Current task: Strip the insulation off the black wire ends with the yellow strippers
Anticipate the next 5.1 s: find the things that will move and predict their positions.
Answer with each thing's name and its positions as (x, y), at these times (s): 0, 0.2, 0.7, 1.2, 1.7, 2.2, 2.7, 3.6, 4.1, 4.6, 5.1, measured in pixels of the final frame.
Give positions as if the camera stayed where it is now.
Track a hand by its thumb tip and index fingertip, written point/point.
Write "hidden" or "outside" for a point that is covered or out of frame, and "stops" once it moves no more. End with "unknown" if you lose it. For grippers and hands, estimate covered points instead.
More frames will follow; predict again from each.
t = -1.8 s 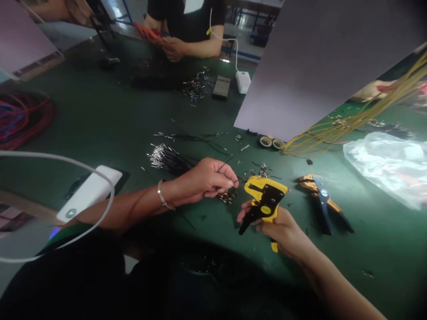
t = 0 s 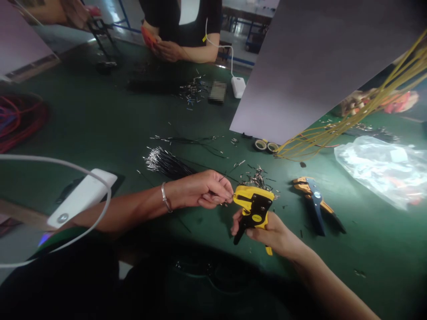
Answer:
yellow and black wire stripper: (256, 216) (255, 217) (254, 219) (253, 219) (260, 216) (257, 217) (249, 229) (243, 222) (244, 219) stops
short black wire: (225, 185) (226, 185) (223, 183) (219, 181) (218, 167) (221, 162) (230, 170) (230, 180) (227, 176) (227, 178) (231, 187)
left hand: (232, 200)/(231, 198) (230, 202)/(231, 199) (229, 205)/(229, 200) (228, 206)/(229, 201) (233, 180)/(236, 177) (232, 167)/(241, 156) (236, 177)/(249, 168) (233, 190)/(237, 196) (235, 184)/(236, 190) (234, 185)/(236, 191) (233, 189)/(238, 196)
right hand: (245, 231)/(235, 221) (241, 228)/(236, 226) (233, 230)/(237, 229) (237, 225)/(239, 230) (242, 219)/(243, 228) (240, 221)/(239, 225) (237, 230)/(237, 231) (245, 226)/(243, 229) (251, 220)/(242, 215) (257, 220)/(244, 214) (258, 215)/(246, 211)

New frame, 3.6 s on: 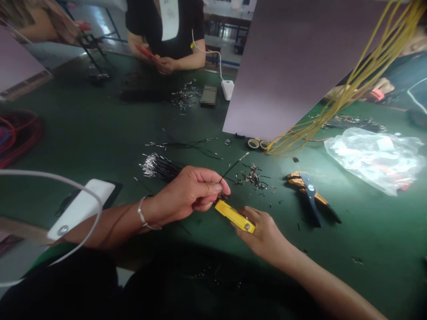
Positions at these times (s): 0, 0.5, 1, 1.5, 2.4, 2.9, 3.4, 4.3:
yellow and black wire stripper: (239, 220) (240, 217) (240, 219) (242, 219) (241, 209) (259, 198) (252, 207) (224, 237)
short black wire: (221, 180) (219, 176) (219, 178) (224, 187) (217, 176) (203, 158) (201, 156) (220, 177)
left hand: (224, 189)/(228, 195) (226, 184)/(228, 189) (226, 185)/(229, 190) (225, 189)/(230, 195) (223, 181)/(227, 185) (210, 161)/(214, 162) (208, 157)/(211, 158) (224, 180)/(229, 183)
right hand: (241, 224)/(240, 227) (248, 218)/(238, 213) (253, 217)/(240, 212) (253, 212)/(242, 209) (237, 215)/(240, 220) (242, 206)/(247, 210) (238, 219)/(238, 216) (232, 219)/(231, 211)

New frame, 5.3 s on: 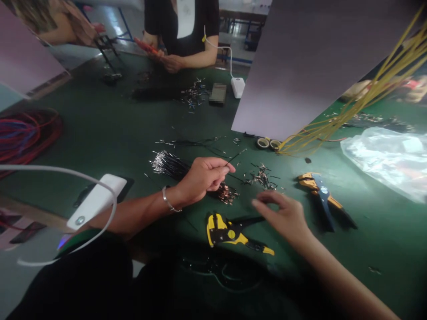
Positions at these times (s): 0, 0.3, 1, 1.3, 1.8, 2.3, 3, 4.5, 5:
yellow and black wire stripper: (232, 235) (231, 234) (262, 201) (263, 190) (265, 194) (261, 195) (267, 192) (258, 194) (256, 195)
short black wire: (224, 165) (216, 156) (213, 149) (212, 150) (215, 153) (224, 159) (222, 160) (231, 171) (230, 170)
left hand: (229, 169)/(234, 171) (223, 158)/(227, 160) (216, 148)/(220, 147) (218, 148)/(223, 148) (221, 150)/(226, 149) (228, 159)/(234, 158) (225, 158)/(231, 157) (235, 175)/(241, 175) (235, 174)/(240, 174)
right hand: (255, 201)/(258, 199) (240, 242)/(233, 220) (271, 214)/(249, 199) (279, 221)/(252, 191) (262, 219)/(252, 193) (258, 218)/(249, 194) (261, 214)/(251, 187) (247, 204)/(246, 200) (244, 202)/(245, 199)

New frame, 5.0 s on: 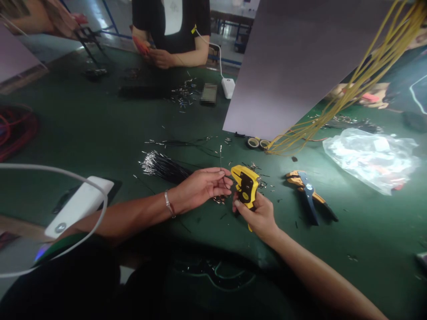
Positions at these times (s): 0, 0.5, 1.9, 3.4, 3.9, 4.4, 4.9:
yellow and black wire stripper: (246, 194) (245, 190) (246, 197) (256, 188) (253, 192) (251, 192) (254, 191)
short black wire: (222, 171) (219, 169) (213, 161) (224, 178) (221, 180) (222, 182) (215, 173)
left hand: (226, 174)/(231, 174) (223, 173)/(228, 173) (218, 164)/(219, 159) (231, 184)/(233, 182) (231, 185)/(230, 183) (233, 188)/(231, 186) (228, 177)/(225, 176)
right hand: (235, 201)/(236, 198) (235, 196)/(237, 195) (240, 216)/(231, 202) (240, 202)/(241, 191) (237, 203)/(239, 194) (236, 200)/(238, 195) (240, 201)/(240, 194)

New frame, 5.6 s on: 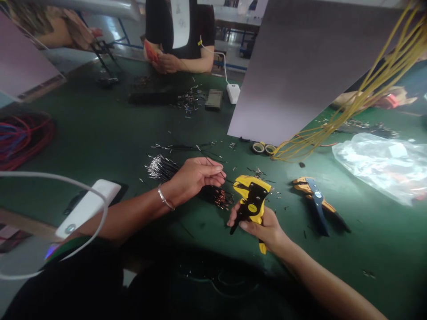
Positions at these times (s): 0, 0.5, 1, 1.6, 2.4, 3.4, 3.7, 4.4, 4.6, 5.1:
yellow and black wire stripper: (253, 207) (250, 210) (250, 211) (250, 211) (248, 212) (245, 209) (237, 217) (242, 208) stops
short black wire: (213, 165) (213, 166) (214, 169) (215, 170) (216, 165) (217, 164) (219, 169) (218, 171) stops
left hand: (224, 170)/(222, 169) (225, 172)/(222, 171) (226, 174)/(224, 174) (225, 174)/(224, 173) (224, 168)/(227, 167) (222, 166)/(228, 165) (224, 169)/(230, 169) (225, 173)/(229, 174) (224, 173)/(228, 173) (227, 174)/(230, 177)
right hand: (241, 223)/(237, 212) (238, 227)/(233, 217) (237, 226)/(235, 219) (236, 224)/(237, 221) (233, 222)/(237, 220) (233, 220)/(236, 219) (233, 226)/(233, 225) (235, 221)/(235, 218) stops

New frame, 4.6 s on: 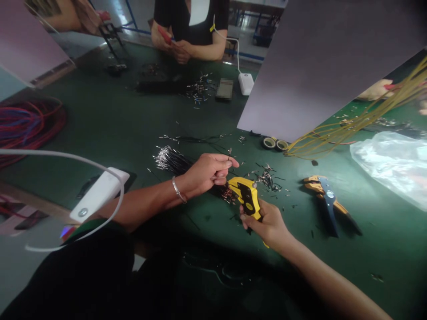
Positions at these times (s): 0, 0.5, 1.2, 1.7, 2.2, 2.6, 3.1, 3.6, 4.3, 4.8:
yellow and black wire stripper: (248, 204) (246, 204) (254, 202) (249, 208) (247, 211) (247, 213) (246, 215) (244, 215) (250, 205) (268, 201)
short black wire: (228, 164) (227, 167) (220, 159) (222, 162) (224, 165) (226, 166) (228, 167) (226, 167) (218, 161) (222, 160)
left hand: (233, 166)/(237, 166) (236, 167)/(240, 171) (227, 158)/(231, 158) (229, 161)/(234, 161) (230, 165)/(236, 164) (229, 171)/(237, 167) (233, 169)/(238, 170) (231, 167)/(237, 168) (227, 160)/(232, 160) (228, 159)/(233, 160)
right hand: (240, 215)/(242, 213) (240, 215)/(242, 213) (245, 217)/(241, 209) (241, 227)/(235, 216) (237, 228)/(234, 222) (235, 227)/(236, 225) (234, 228)/(236, 226) (235, 228)/(235, 224) (240, 219)/(241, 215) (253, 213)/(252, 203)

